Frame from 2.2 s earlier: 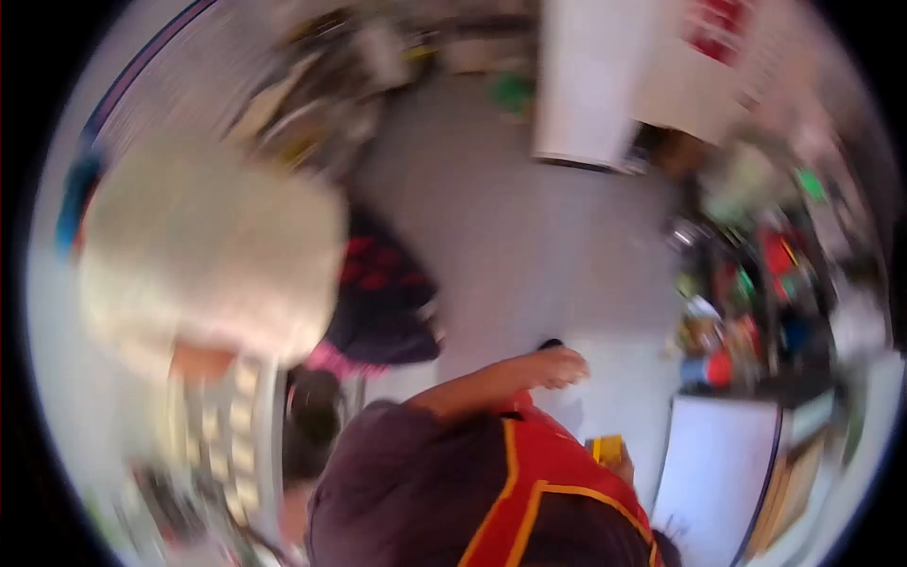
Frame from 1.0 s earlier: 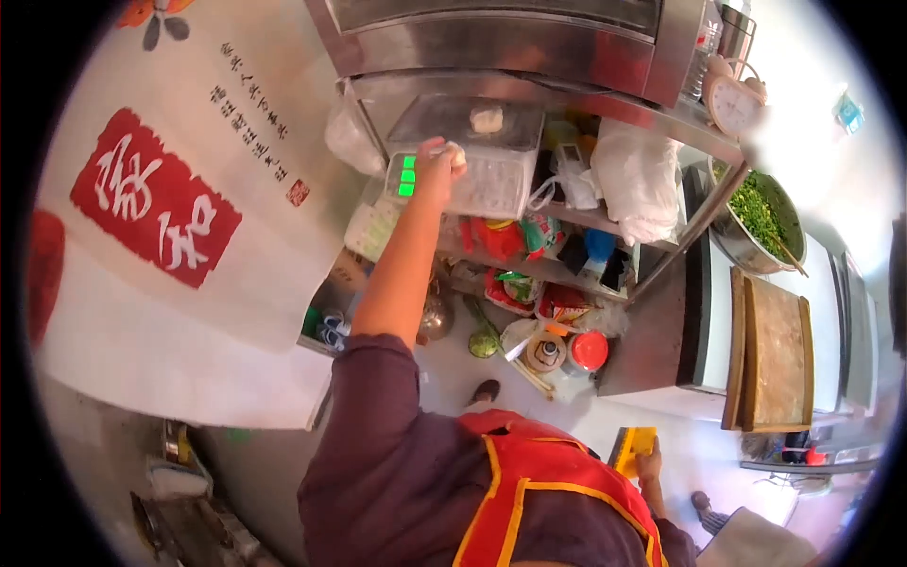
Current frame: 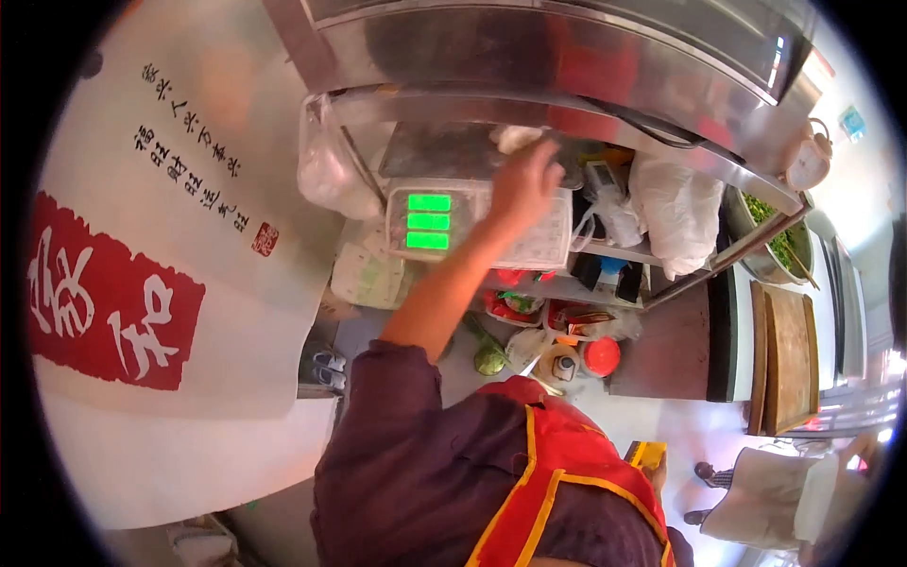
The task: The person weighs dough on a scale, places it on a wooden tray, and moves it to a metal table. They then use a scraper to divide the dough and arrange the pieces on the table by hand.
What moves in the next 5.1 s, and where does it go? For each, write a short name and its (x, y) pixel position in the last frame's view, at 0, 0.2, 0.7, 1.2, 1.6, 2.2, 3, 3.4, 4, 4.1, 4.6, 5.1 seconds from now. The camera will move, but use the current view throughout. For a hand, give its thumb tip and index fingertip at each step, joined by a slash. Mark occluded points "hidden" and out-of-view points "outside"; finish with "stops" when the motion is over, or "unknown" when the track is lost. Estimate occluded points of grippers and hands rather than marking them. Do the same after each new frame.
yellow dough scraper: (646, 455) (646, 450) (642, 460) (640, 478) (663, 384) (499, 212) (589, 293) (638, 468) (656, 543) (659, 559) outside outside
lumpy dough piece: (516, 137) (516, 137) (510, 137) (513, 149) (514, 186) (494, 210) (507, 198) (507, 198) (545, 221) (622, 276) (790, 422) (818, 388)
left hand: (560, 172)/(552, 151) (592, 253)/(597, 241) (559, 177)/(546, 146) (514, 155)/(500, 146) (503, 193)/(497, 187) (489, 215)/(484, 211) (442, 206)/(445, 202) (469, 175)/(468, 167) (580, 222)/(562, 195) (646, 280)/(634, 251) (792, 415)/(788, 401) (817, 395)/(814, 390)
right hand: (646, 469)/(662, 451) (646, 464)/(662, 445) (639, 476)/(658, 457) (643, 485)/(667, 469) (659, 417)/(689, 383) (543, 243)/(505, 201) (613, 322)/(596, 276) (642, 469)/(655, 442) (660, 548)/(675, 531) (663, 560)/(679, 545) outside outside

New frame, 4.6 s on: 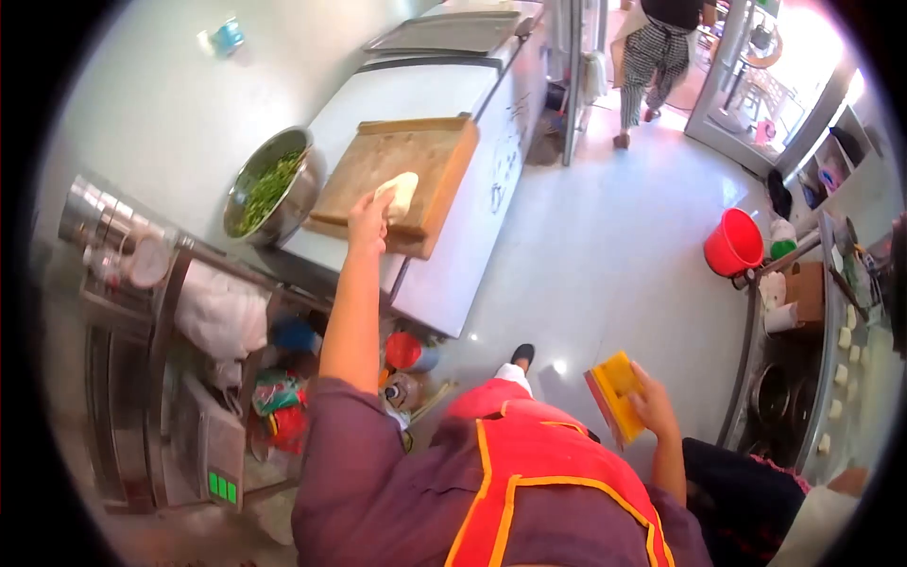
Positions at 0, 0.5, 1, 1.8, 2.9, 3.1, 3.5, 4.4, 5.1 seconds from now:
yellow dough scraper: (616, 395) (683, 351) (724, 322) (709, 265) (705, 438) (716, 415) (732, 396) (722, 376) (716, 374)
lumpy dough piece: (398, 194) (434, 111) (442, 117) hidden hidden hidden hidden hidden hidden
rounded dough piece: (836, 408) (836, 408) (836, 408) (836, 408) (836, 408) (836, 408) (868, 377) (844, 404) (804, 437)
irregular dough piece: (825, 444) (825, 444) (825, 444) (825, 444) (825, 444) (825, 444) (825, 444) (837, 420) (796, 448)
left hand: (384, 195)/(378, 197) (445, 112)/(442, 115) (429, 119)/(424, 121) (436, 96)/(429, 91) (841, 373)/(850, 365) (842, 383)/(852, 381) (857, 377)/(849, 386) (831, 415)/(838, 420) (792, 445)/(790, 444)
right hand: (633, 394)/(634, 361) (690, 354)/(699, 331) (734, 320)/(735, 297) (719, 265)/(720, 248) (707, 438)/(705, 449) (717, 420)/(712, 434) (732, 400)/(728, 419) (720, 378)/(716, 401) (713, 382)/(697, 394)

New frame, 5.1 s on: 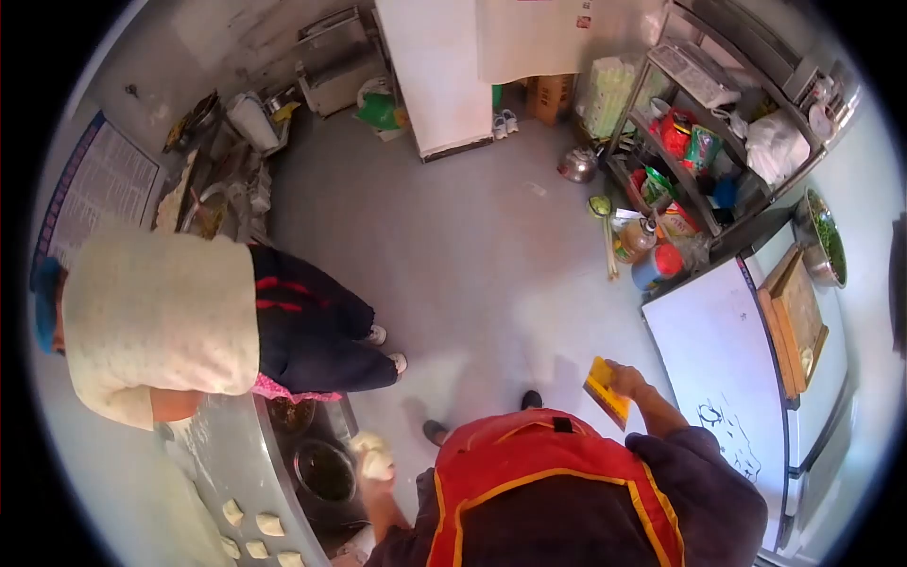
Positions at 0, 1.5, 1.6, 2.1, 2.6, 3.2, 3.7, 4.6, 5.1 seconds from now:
yellow dough scraper: (607, 391) (672, 224) (668, 220) (660, 205) (704, 121) (706, 43) (699, 41) (707, 46) (706, 46)
rounded dough piece: (376, 464) (703, 60) stops
irregular dough piece: (367, 445) (700, 51) (698, 49) (687, 41) (675, 33) (692, 57) (691, 61) (654, 45) (676, 40)
left hand: (357, 448)/(366, 446) (706, 51)/(702, 51) (707, 58)/(704, 57) (698, 35)/(702, 38) (673, 24)/(679, 32) (695, 54)/(694, 52) (695, 55)/(691, 54) (650, 35)/(658, 38) (677, 35)/(678, 34)
right hand: (609, 380)/(606, 360) (677, 227)/(684, 232) (672, 222)/(680, 230) (663, 206)/(673, 213) (713, 122)/(719, 125) (711, 55)/(712, 43) (705, 53)/(703, 39) (713, 55)/(714, 42) (713, 55)/(713, 44)

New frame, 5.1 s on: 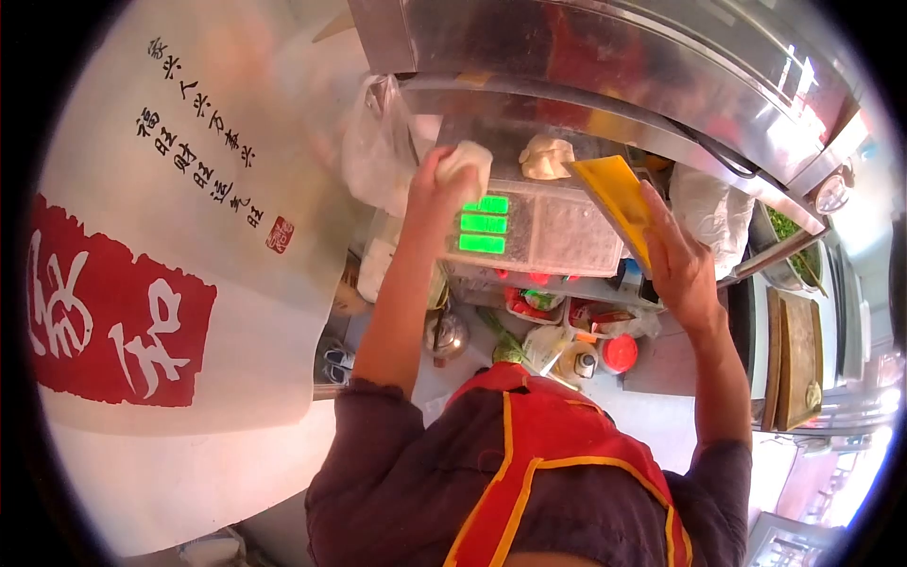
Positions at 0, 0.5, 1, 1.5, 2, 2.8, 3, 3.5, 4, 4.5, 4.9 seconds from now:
yellow dough scraper: (618, 203) (692, 290) (732, 441) (738, 538) outside outside outside outside outside (643, 563) (637, 536)
rounded dough piece: (546, 157) (558, 154) (563, 158) (787, 404) (793, 400) hidden hidden hidden hidden (748, 436) (748, 436)
irregular dough piece: (466, 169) (436, 146) stops
left hand: (467, 169)/(459, 149) (569, 162)/(561, 126) (610, 142)/(599, 146) (813, 405)/(806, 401) (817, 401)/(803, 393) outside outside outside unknown
right hand: (655, 232)/(648, 187) (709, 323)/(726, 284) (727, 465)/(754, 448) (730, 554)/(750, 546) outside outside outside outside outside (648, 559)/(642, 550) (643, 533)/(643, 519)

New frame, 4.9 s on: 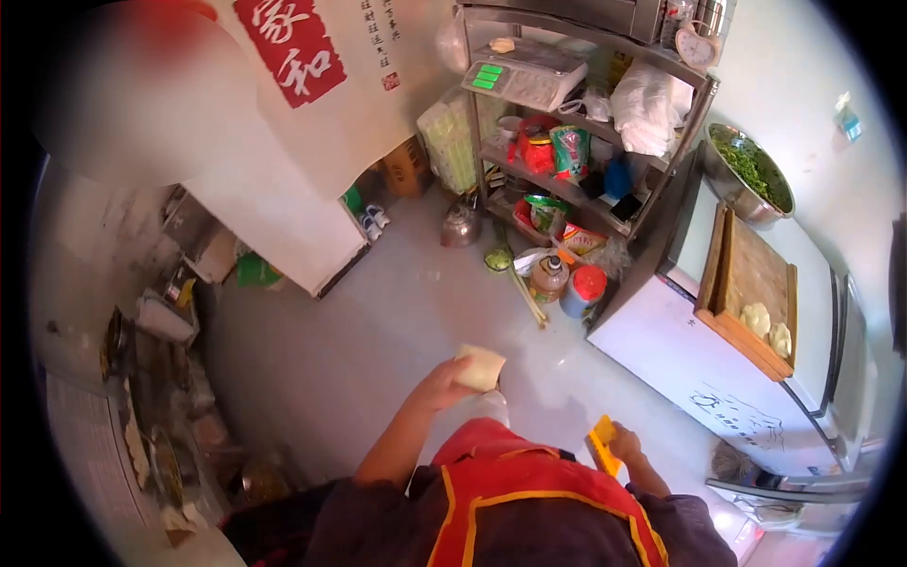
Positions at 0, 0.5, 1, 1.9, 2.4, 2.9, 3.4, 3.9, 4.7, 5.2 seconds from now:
yellow dough scraper: (604, 445) (588, 337) (580, 257) (558, 195) (547, 101) (522, 48) (529, 63) (566, 141) (587, 399) (668, 451)
rectangular dough piece: (480, 367) (503, 116) (518, 43) (511, 41) (511, 41) (511, 41) (511, 41) (524, 45) (743, 269) (740, 273)
left hand: (472, 357)/(490, 355) (498, 109)/(507, 113) (519, 45)/(515, 38) (499, 50)/(500, 45) (490, 35)/(495, 40) (493, 35)/(503, 40) (502, 48)/(504, 33) (530, 48)/(537, 52) (737, 280)/(745, 271) (777, 329)/(790, 318)
right hand: (612, 439)/(617, 421) (595, 339)/(603, 328) (587, 256)/(596, 249) (568, 192)/(579, 188) (555, 96)/(567, 91) (527, 51)/(534, 37) (535, 66)/(544, 52) (560, 152)/(584, 141) (571, 413)/(596, 433) (657, 465)/(677, 480)

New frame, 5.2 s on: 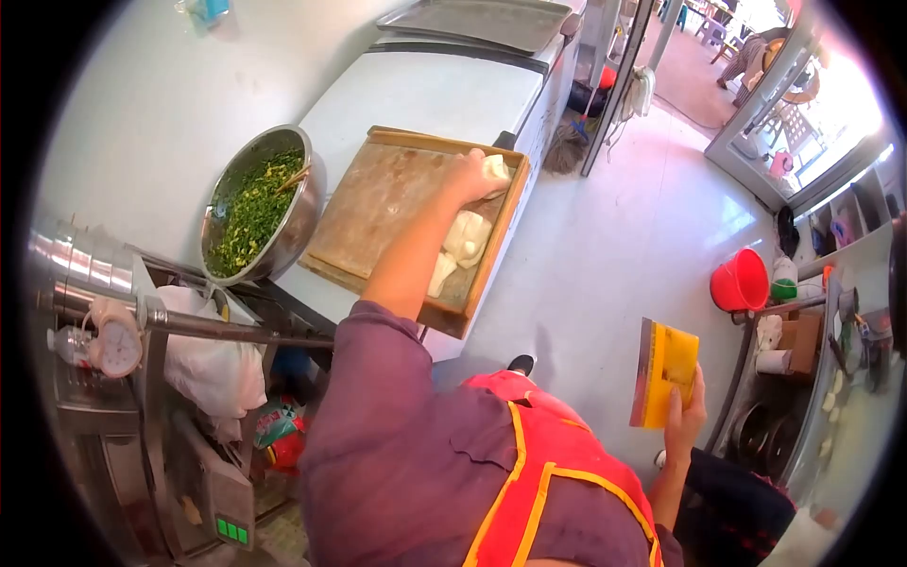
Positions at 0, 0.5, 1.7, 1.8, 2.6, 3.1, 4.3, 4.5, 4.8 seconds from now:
yellow dough scraper: (665, 374) (663, 325) (649, 326) (649, 328) (728, 374) (742, 458) (690, 461) (648, 449) (599, 427)
square dough piece: hidden hidden hidden hidden (829, 403) (829, 403) (820, 419) (764, 444) (673, 529)
left hand: (504, 189)/(483, 156) (476, 250)/(474, 208) (463, 248)/(466, 218) (469, 249)/(482, 223) (632, 202)/(639, 183) (796, 376)/(796, 370) (817, 419)/(815, 416) (761, 445)/(756, 445) (670, 528)/(660, 526)
right hand: (680, 389)/(697, 363) (681, 336)/(692, 308) (667, 334)/(677, 306) (667, 336)/(678, 307) (734, 388)/(746, 372) (739, 470)/(742, 467) (688, 469)/(680, 475) (645, 457)/(635, 459) (595, 433)/(584, 428)

